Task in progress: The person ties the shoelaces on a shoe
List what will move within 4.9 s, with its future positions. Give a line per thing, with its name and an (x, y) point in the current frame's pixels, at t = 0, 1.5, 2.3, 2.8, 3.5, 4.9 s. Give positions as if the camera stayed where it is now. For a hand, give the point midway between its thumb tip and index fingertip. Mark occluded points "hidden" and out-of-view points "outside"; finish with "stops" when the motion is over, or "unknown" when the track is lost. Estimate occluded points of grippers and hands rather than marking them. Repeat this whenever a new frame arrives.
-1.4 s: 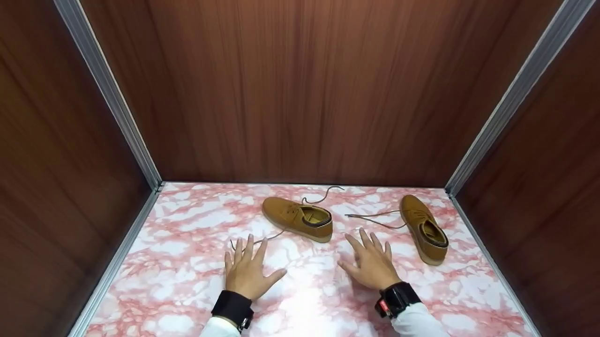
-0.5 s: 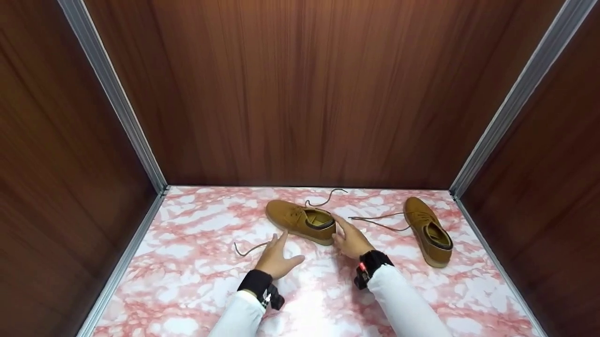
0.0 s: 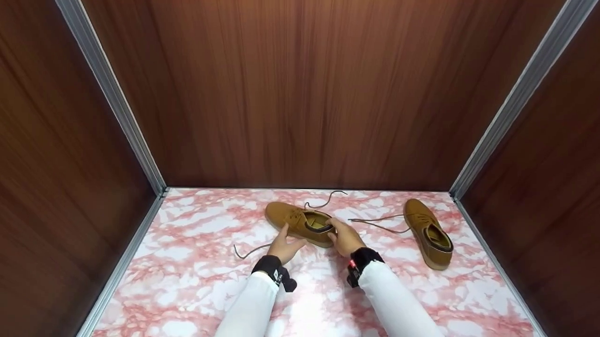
tan suede shoe: (302, 224) (295, 252) (299, 271) (301, 276) (301, 282) (302, 283)
brown shoelace: (300, 214) (300, 214) (300, 214) (300, 214) (300, 214) (291, 271)
left hand: (301, 228) (294, 244) (298, 263) (296, 276) (297, 283) (285, 263)
right hand: (331, 226) (309, 271) (315, 286) (324, 276) (321, 272) (327, 260)

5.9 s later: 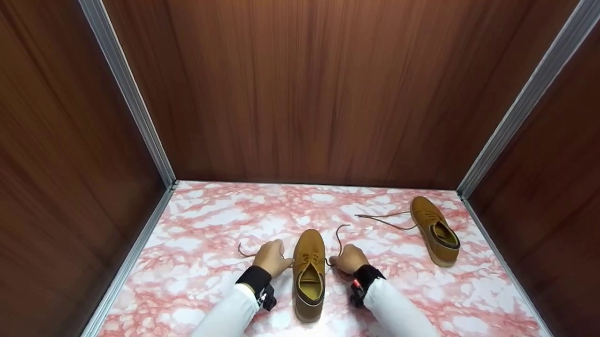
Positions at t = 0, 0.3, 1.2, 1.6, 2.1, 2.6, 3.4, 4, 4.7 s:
brown shoelace: (309, 259) (310, 260) (310, 259) (310, 257) (319, 253) (319, 255) (325, 247) (321, 252) (321, 252)
left hand: (292, 255) (294, 258) (292, 245) (302, 226) (322, 237) (317, 243) (326, 251) (321, 249) (320, 248)
right hand: (340, 259) (345, 255) (350, 257) (354, 246) (362, 234) (360, 224) (339, 209) (347, 233) (335, 261)

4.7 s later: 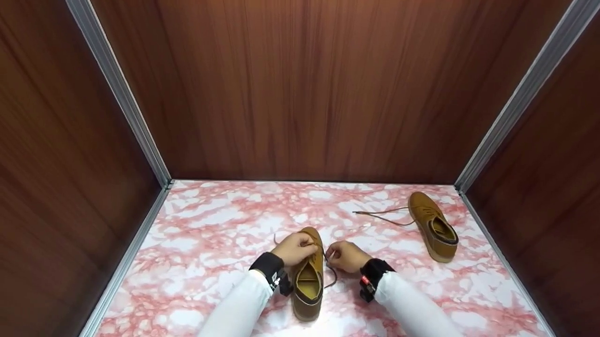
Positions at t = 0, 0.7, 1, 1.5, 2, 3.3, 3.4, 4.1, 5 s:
brown shoelace: (318, 251) (317, 246) (314, 242) (313, 240) (313, 239) (308, 245) stops
left hand: (317, 246) (318, 242) (313, 237) (308, 234) (309, 233) (310, 231) (309, 233) (303, 242) (305, 244)
right hand: (333, 259) (339, 257) (343, 254) (347, 248) (345, 241) (322, 248) (319, 250) (328, 254) (324, 242)

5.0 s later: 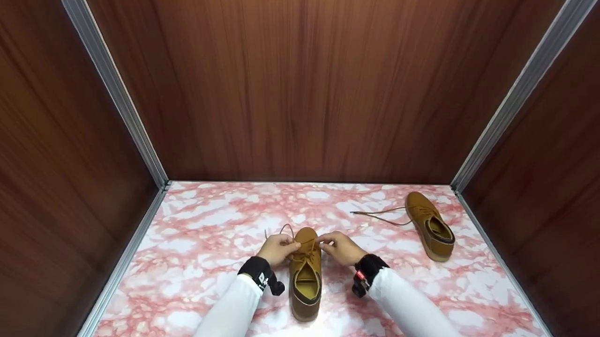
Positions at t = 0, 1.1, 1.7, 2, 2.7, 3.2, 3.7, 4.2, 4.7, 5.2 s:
brown shoelace: (307, 246) (307, 250) (307, 250) (307, 251) (306, 251) (306, 251) (306, 250) (306, 253) (306, 257) (306, 259)
left hand: (303, 245) (302, 245) (302, 244) (301, 241) (301, 235) (298, 228) (294, 222) (291, 223) (292, 228) (292, 233)
right hand: (322, 242) (334, 230) (341, 214) (334, 217) (333, 220) (330, 225) (332, 218) (341, 217) (347, 220) (353, 225)

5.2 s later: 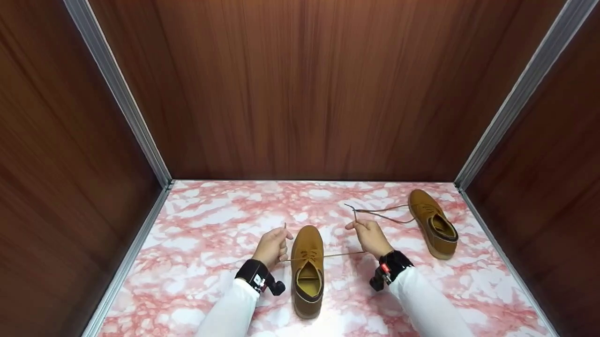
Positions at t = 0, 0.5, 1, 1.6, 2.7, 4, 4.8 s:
left hand: (293, 231) (292, 234) (292, 234) (295, 237) (293, 252) (290, 250) (294, 248)
right hand: (355, 223) (355, 230) (353, 236) (352, 237) (354, 232) (322, 222) (307, 257)

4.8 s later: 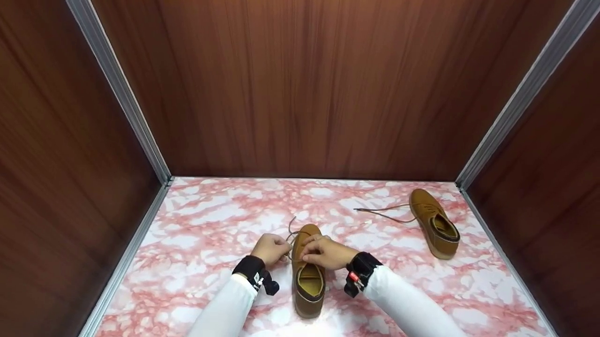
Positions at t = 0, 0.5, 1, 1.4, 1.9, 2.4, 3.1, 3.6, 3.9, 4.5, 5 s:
left hand: (295, 247) (297, 246) (280, 240) (285, 240) (286, 248) (280, 241) (292, 244) (315, 264) (303, 244) (308, 242) (308, 231)
right hand: (308, 257) (310, 255) (312, 251) (314, 250) (314, 250) (318, 242) (324, 235) stops

